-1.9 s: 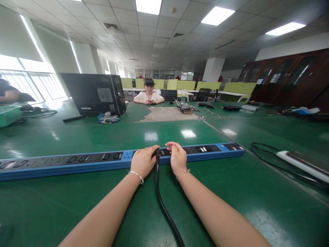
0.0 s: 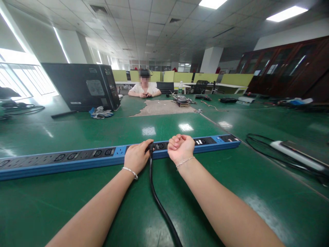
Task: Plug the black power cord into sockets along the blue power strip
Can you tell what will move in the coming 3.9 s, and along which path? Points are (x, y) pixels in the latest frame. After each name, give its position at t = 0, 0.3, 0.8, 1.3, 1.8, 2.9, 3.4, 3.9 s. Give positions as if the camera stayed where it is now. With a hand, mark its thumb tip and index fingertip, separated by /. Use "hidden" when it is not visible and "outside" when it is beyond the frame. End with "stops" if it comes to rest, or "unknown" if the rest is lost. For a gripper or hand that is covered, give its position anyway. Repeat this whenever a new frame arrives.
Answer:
black power cord with plug: (155, 196) (154, 191) (154, 191) (155, 191) (153, 186) (101, 199) (106, 199) (109, 199)
left hand: (151, 149)/(153, 141) (151, 149)/(153, 141) (150, 148)/(153, 141) (151, 149)/(153, 141) (152, 144)/(151, 136) (118, 147)/(118, 143) (120, 150)/(120, 145) (121, 152)/(123, 147)
right hand: (180, 136)/(181, 138) (167, 139)/(164, 140) (164, 144)/(161, 142) stops

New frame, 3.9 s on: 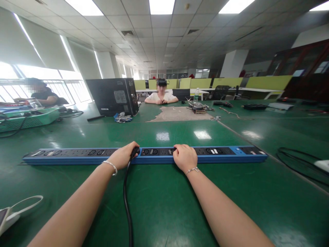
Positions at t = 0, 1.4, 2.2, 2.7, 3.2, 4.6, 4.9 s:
black power cord with plug: (125, 193) (100, 194) (97, 194) (99, 194) (98, 194) (123, 188) (123, 189)
left hand: (138, 154)/(139, 149) (105, 147)/(105, 143) (110, 153)/(112, 148) (110, 153)/(112, 147) (111, 152)/(112, 146) (137, 150)/(138, 144) (137, 151)/(137, 145)

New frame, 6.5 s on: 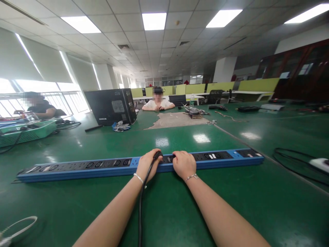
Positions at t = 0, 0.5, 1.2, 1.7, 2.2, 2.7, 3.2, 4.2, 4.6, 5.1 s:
black power cord with plug: (141, 196) (147, 197) (150, 198) (150, 198) (150, 200) (150, 203) (150, 202) (176, 194) (210, 198) (214, 198)
left hand: (159, 158)/(160, 152) (163, 158)/(163, 152) (165, 160)/(165, 154) (163, 165)/(163, 155) (161, 165)/(160, 157) (162, 167)/(159, 157) (160, 166)/(159, 157) (165, 168)/(158, 155) stops
right hand: (176, 158)/(173, 155) (176, 157)/(173, 156) (176, 157)/(173, 155) (167, 164)/(160, 153) (164, 164)/(159, 159) (165, 161)/(159, 156) (163, 162)/(159, 156) (179, 150)/(179, 143) (198, 153)/(196, 149) (198, 153)/(197, 149)

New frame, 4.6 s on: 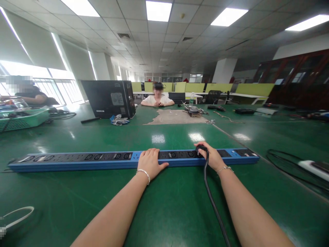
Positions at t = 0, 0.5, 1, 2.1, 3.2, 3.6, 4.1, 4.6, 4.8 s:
black power cord with plug: (208, 192) (212, 192) (210, 193) (210, 200) (222, 198) (250, 202) (247, 202) (247, 204) (249, 202)
right hand: (199, 150)/(197, 146) (199, 150)/(198, 146) (199, 151)/(196, 146) (198, 153)/(197, 148) (214, 146)/(211, 142) (232, 147)/(229, 148) (226, 150)/(225, 148) (224, 152)/(223, 149) (234, 148)/(231, 145)

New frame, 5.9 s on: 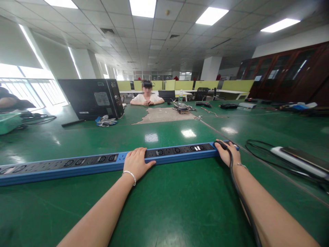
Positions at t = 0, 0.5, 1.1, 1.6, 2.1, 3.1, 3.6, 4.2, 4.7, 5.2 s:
black power cord with plug: (238, 190) (243, 185) (232, 186) (229, 187) (226, 181) (224, 176) (224, 178) (229, 178) (210, 186) (203, 187)
right hand: (215, 144)/(216, 141) (223, 140)/(221, 139) (211, 142)/(211, 142) (209, 143)/(209, 142) (209, 145)/(209, 142) (209, 145)/(211, 143) (210, 144)/(210, 143) (215, 141)/(215, 140) (189, 143)/(188, 140) (187, 146)/(187, 143)

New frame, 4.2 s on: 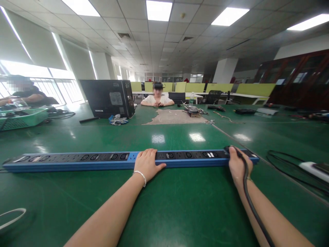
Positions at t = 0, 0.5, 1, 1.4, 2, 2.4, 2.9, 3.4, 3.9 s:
black power cord with plug: (246, 192) (225, 198) (216, 199) (212, 201) (213, 203) (215, 196) (174, 199) (168, 200) (164, 203)
left hand: (164, 164)/(158, 151) (164, 164)/(157, 151) (164, 164)/(157, 151) (164, 163)/(157, 151) (164, 163)/(157, 151) (165, 164)/(158, 151) (162, 161)/(157, 153) (157, 157)/(157, 154) (158, 158)/(157, 151)
right hand: (232, 149)/(231, 148) (203, 149)/(201, 145) (200, 152)/(200, 148) (197, 154)/(198, 149) (198, 153)/(198, 149) (200, 149)/(197, 146) (165, 149)/(165, 147) (159, 151)/(162, 149) (161, 156)/(163, 149)

